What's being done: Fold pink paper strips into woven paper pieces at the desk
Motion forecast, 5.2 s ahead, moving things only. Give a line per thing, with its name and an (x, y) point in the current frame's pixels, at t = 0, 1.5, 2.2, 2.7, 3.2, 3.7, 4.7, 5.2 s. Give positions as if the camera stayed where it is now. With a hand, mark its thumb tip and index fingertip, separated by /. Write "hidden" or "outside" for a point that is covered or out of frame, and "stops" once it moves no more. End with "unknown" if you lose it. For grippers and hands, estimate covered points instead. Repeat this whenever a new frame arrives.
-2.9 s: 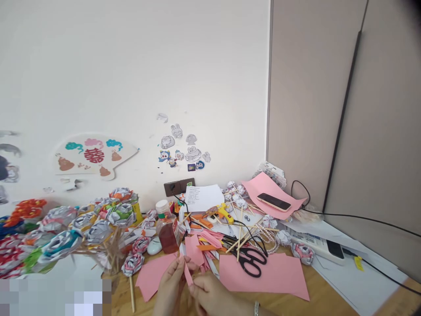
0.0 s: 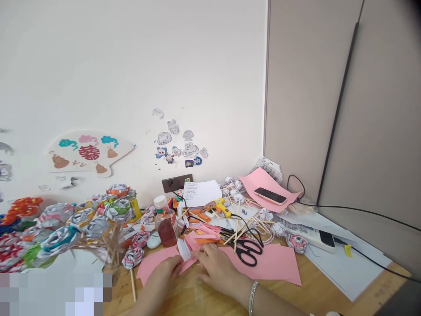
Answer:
pink paper rectangle: (157, 262) hidden (192, 269) (196, 267) (193, 260) (201, 261) (205, 264) (205, 264)
right hand: (199, 273)/(194, 256) (206, 256)/(203, 259) (198, 259)/(193, 254) (199, 254)/(196, 249) (199, 254)/(200, 254) (201, 250)/(205, 254) (204, 246)/(208, 252) (204, 246)/(210, 252)

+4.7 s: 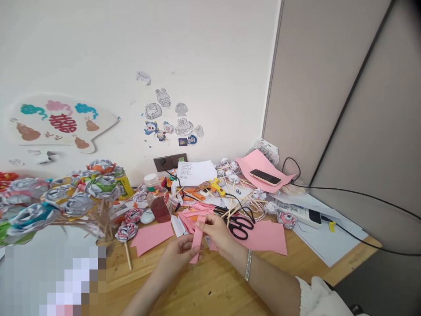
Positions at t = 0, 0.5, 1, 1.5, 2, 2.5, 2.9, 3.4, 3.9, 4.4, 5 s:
pink paper rectangle: (197, 240) (197, 240) (198, 239) (196, 225) (198, 226) (198, 230) (191, 240) (191, 242) (193, 232) (188, 256) (192, 250)
left hand: (203, 244)/(205, 244) (203, 247)/(201, 247) (205, 253)/(199, 255) (196, 240)/(193, 244) (197, 242)/(192, 247) (197, 246)/(191, 251) (200, 243)/(192, 252) (199, 241)/(191, 252) (198, 243)/(188, 251) (194, 235)/(198, 248) (200, 239)/(199, 241)
right hand: (196, 223)/(201, 228) (197, 223)/(203, 228) (199, 219)/(203, 223) (198, 221)/(197, 224) (191, 235)/(194, 238) (199, 222)/(205, 229) (194, 229)/(200, 238) (197, 221)/(207, 231) (201, 215)/(205, 227) (192, 230)/(194, 237) (192, 229)/(191, 233)

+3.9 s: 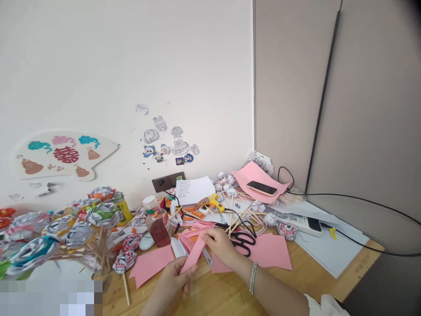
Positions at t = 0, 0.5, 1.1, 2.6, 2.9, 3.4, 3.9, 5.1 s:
pink paper rectangle: (195, 254) (190, 282) (194, 274) (195, 277) (199, 277) (200, 278) (202, 284) (208, 279)
left hand: (200, 265)/(190, 276) (195, 256)/(200, 272) (201, 260)/(201, 263) (190, 254)/(197, 264) (194, 254)/(200, 265) (195, 257)/(196, 262) (196, 259)/(196, 267) (195, 262)/(194, 269)
right hand: (202, 234)/(206, 247) (193, 252)/(195, 260) (193, 250)/(192, 255) (194, 258)/(193, 257) (195, 260)/(190, 258) (193, 256)/(190, 255) (191, 258)/(192, 256) (192, 262)/(191, 259)

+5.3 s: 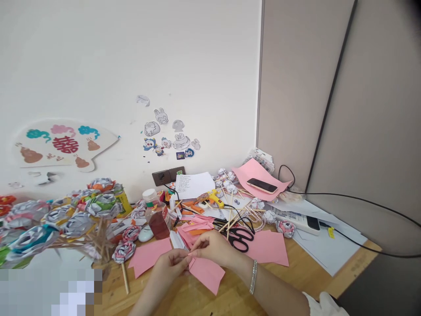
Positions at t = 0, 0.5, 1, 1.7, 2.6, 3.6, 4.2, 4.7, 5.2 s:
pink paper rectangle: (206, 272) (204, 269) (204, 276) (199, 275) (181, 238) (190, 254) (189, 267) (184, 267) (185, 263)
left hand: (194, 256)/(192, 263) (193, 253)/(192, 262) (193, 253)/(191, 264) (191, 250)/(190, 257) (169, 241)/(167, 241) (193, 250)/(191, 256) (192, 249)/(195, 255) (190, 247)/(191, 256) (188, 251)/(185, 263)
right hand: (191, 256)/(190, 253) (193, 256)/(191, 253) (191, 259)/(195, 256) (193, 250)/(193, 254) (194, 243)/(188, 245) (196, 231)/(198, 249) (193, 241)/(194, 252) (191, 245)/(190, 252) (190, 249)/(189, 254)

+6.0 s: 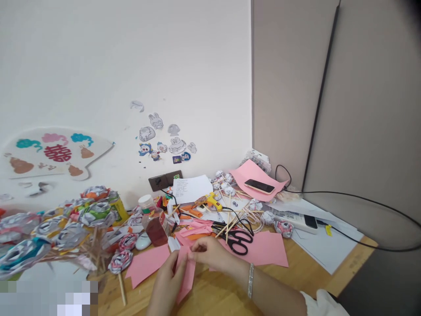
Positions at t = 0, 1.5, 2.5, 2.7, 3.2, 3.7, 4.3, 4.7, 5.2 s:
pink paper rectangle: (186, 274) (196, 277) (196, 275) (196, 277) (195, 275) (198, 278) (198, 281) (199, 280) (197, 283)
left hand: (189, 254)/(188, 265) (189, 253)/(197, 260) (191, 255)/(197, 258) (192, 257)/(197, 260) (191, 256)/(195, 257) (193, 259)/(195, 266) (195, 263)/(194, 272) (197, 263)/(192, 276) (198, 265)/(191, 277)

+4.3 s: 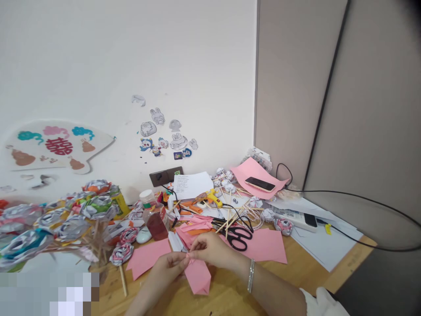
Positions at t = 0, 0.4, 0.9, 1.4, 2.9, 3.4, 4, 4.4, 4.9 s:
pink paper rectangle: (197, 275) (198, 274) (196, 277) (196, 278) (195, 277) (192, 269) (187, 245) stops
left hand: (195, 257)/(194, 266) (197, 257)/(192, 270) (198, 259)/(191, 270) (197, 260)/(191, 271) (191, 255)/(184, 267) (188, 251)/(182, 264) (181, 245)/(177, 256) (180, 245)/(182, 239) (178, 245)/(180, 239)
right hand: (189, 257)/(189, 255) (190, 256)/(189, 255) (191, 257)/(190, 258) (190, 258)/(189, 257) (192, 255)/(199, 261) (194, 248)/(196, 257) (194, 241)/(197, 251) (195, 237)/(189, 238) (196, 239)/(188, 235)

